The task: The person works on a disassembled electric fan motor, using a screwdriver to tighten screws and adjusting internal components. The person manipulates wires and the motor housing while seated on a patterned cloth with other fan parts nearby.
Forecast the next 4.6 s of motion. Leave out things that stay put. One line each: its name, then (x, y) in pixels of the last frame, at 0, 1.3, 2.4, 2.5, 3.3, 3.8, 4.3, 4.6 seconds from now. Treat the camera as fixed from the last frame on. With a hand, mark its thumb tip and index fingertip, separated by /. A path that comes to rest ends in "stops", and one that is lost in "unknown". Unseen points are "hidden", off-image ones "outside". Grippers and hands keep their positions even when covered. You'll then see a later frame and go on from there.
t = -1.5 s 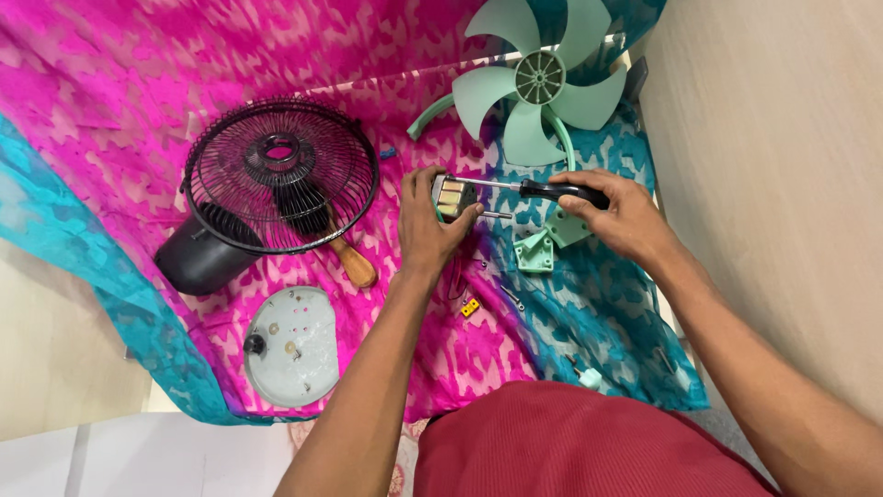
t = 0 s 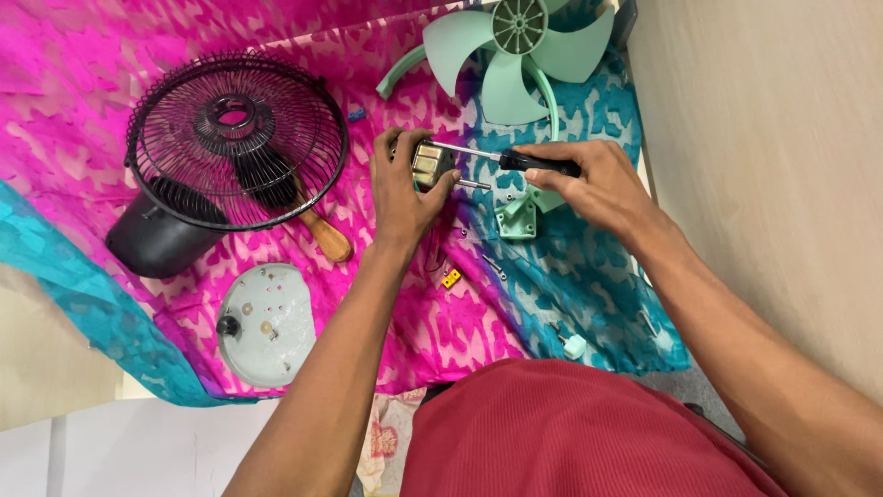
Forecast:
black-handled screwdriver: (516, 160) (598, 152) (580, 164) stops
metal fan motor with wires: (429, 164) (434, 161) (421, 157) (424, 163) (428, 181) (432, 149) stops
left hand: (456, 175)/(423, 134) (460, 183)/(429, 119) (417, 161)/(413, 174) (412, 137)/(411, 157) (344, 122)/(356, 128) (438, 246)/(429, 236) stops
right hand: (529, 178)/(518, 151) (600, 189)/(623, 152) (428, 215)/(439, 126) (421, 214)/(437, 131) (433, 197)/(444, 163) (440, 138)/(453, 125) (525, 130)/(520, 121) (512, 146)/(503, 144)

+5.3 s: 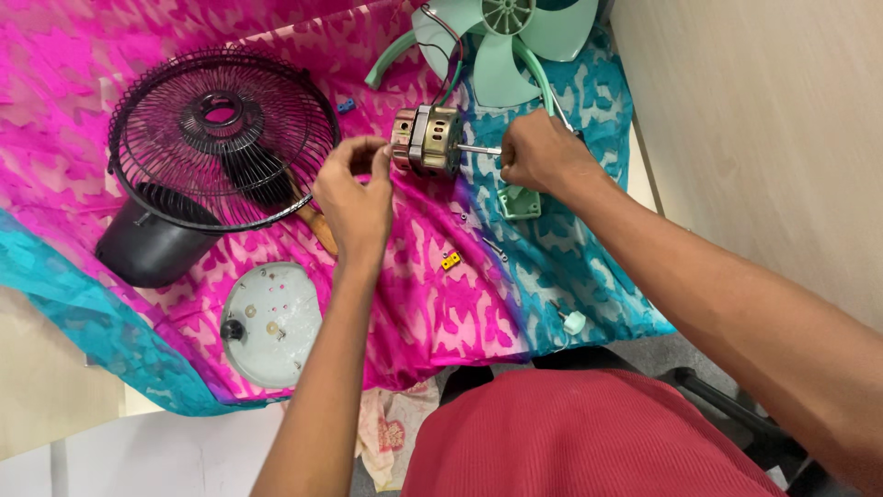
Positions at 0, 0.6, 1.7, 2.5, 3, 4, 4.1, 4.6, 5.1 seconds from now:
metal fan motor with wires: (426, 141) (434, 142) (434, 142) (434, 142) (434, 142) (434, 142) (439, 142) (450, 140) (448, 141)
small metal screw: (388, 148) (404, 108) (422, 92) (413, 108) hidden hidden hidden hidden hidden
left hand: (382, 149)/(380, 145) (393, 104)/(393, 95) (408, 92)/(415, 82) (402, 108)/(419, 84) (396, 115)/(421, 102) (430, 123)/(399, 101) (439, 130)/(410, 116) (444, 121)/(434, 118) (443, 120)/(433, 116)
right hand: (512, 170)/(508, 164) (488, 123)/(482, 115) (463, 114)/(453, 107) (450, 114)/(440, 106) (450, 115)/(442, 106) (471, 107)/(463, 96) (471, 110)/(460, 100) (465, 121)/(457, 110) (465, 120)/(462, 110)

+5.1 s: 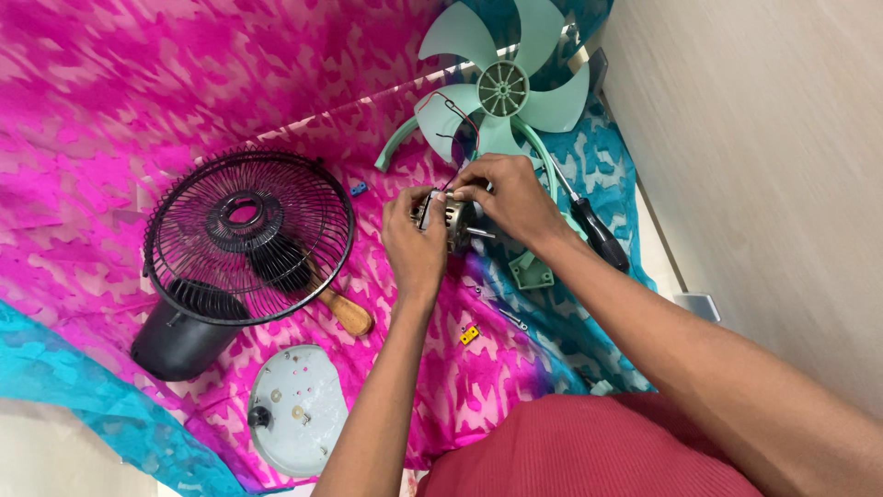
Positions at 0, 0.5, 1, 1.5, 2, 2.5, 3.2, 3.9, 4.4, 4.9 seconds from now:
right hand: (459, 194)/(454, 184) (464, 190)/(457, 186) (468, 207)/(466, 198) (480, 198)/(464, 175) (488, 183)/(482, 174) (511, 185)/(503, 182) (452, 186)/(455, 173) (460, 188)/(454, 180) (463, 200)/(462, 194) (460, 202)/(463, 197)

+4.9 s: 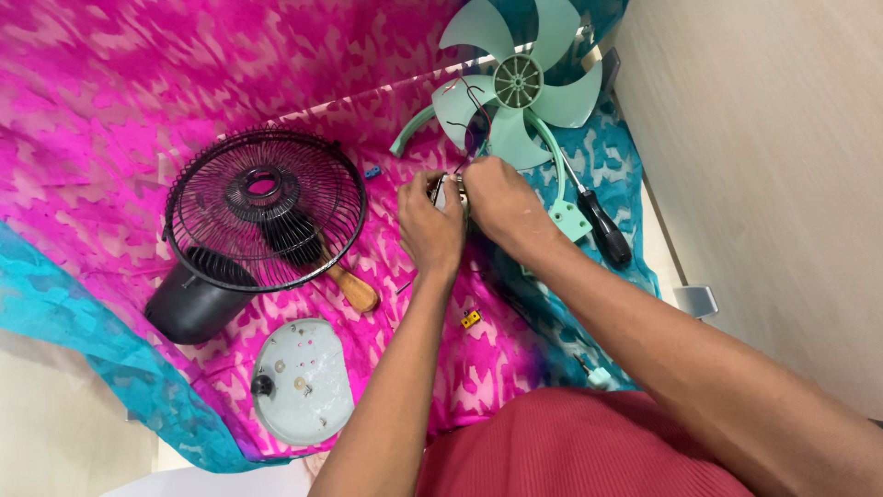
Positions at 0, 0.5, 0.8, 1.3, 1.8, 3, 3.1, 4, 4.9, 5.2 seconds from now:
left hand: (451, 178)/(439, 175) (451, 178)/(438, 176) (450, 178)/(438, 176) (452, 180)/(437, 177) (453, 179)/(439, 177) (494, 227)/(414, 176) (474, 218)/(425, 191) (452, 227)/(480, 176) (471, 214)/(482, 185) (473, 211)/(465, 190)
right hand: (474, 190)/(477, 186) (484, 183)/(471, 168) (478, 177)/(463, 170) (473, 179)/(469, 176) (472, 177)/(467, 174) (466, 176)/(440, 164) (460, 176)/(441, 166) (470, 219)/(484, 204) (475, 208)/(483, 200) (488, 187)/(485, 176)

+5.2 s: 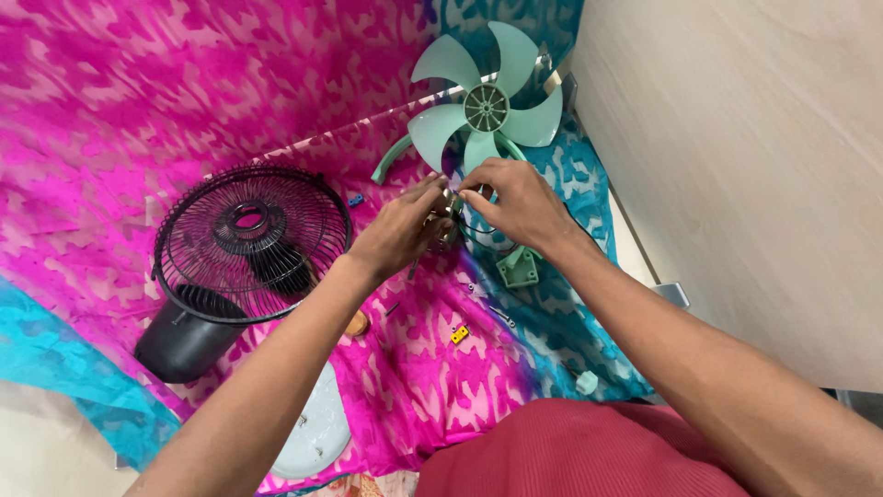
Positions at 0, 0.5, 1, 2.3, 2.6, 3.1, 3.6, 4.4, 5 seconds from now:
metal fan motor with wires: (443, 221) (439, 216) (435, 212) (431, 208) (433, 210) (436, 209) (441, 210) (436, 208) (433, 203)
left hand: (451, 222)/(442, 202) (451, 216)/(442, 198) (447, 212)/(433, 203) (428, 206)/(434, 197) (438, 210)/(434, 197) (442, 213)/(442, 187) (446, 205)/(447, 188) (434, 205)/(446, 183) (437, 203)/(444, 187)
right hand: (463, 198)/(460, 188) (454, 194)/(444, 181) (458, 213)/(446, 191) (447, 219)/(452, 211) (450, 209)/(458, 203) (453, 211)/(457, 203) (452, 204)/(453, 195) (450, 209)/(454, 199) (444, 211)/(458, 210)

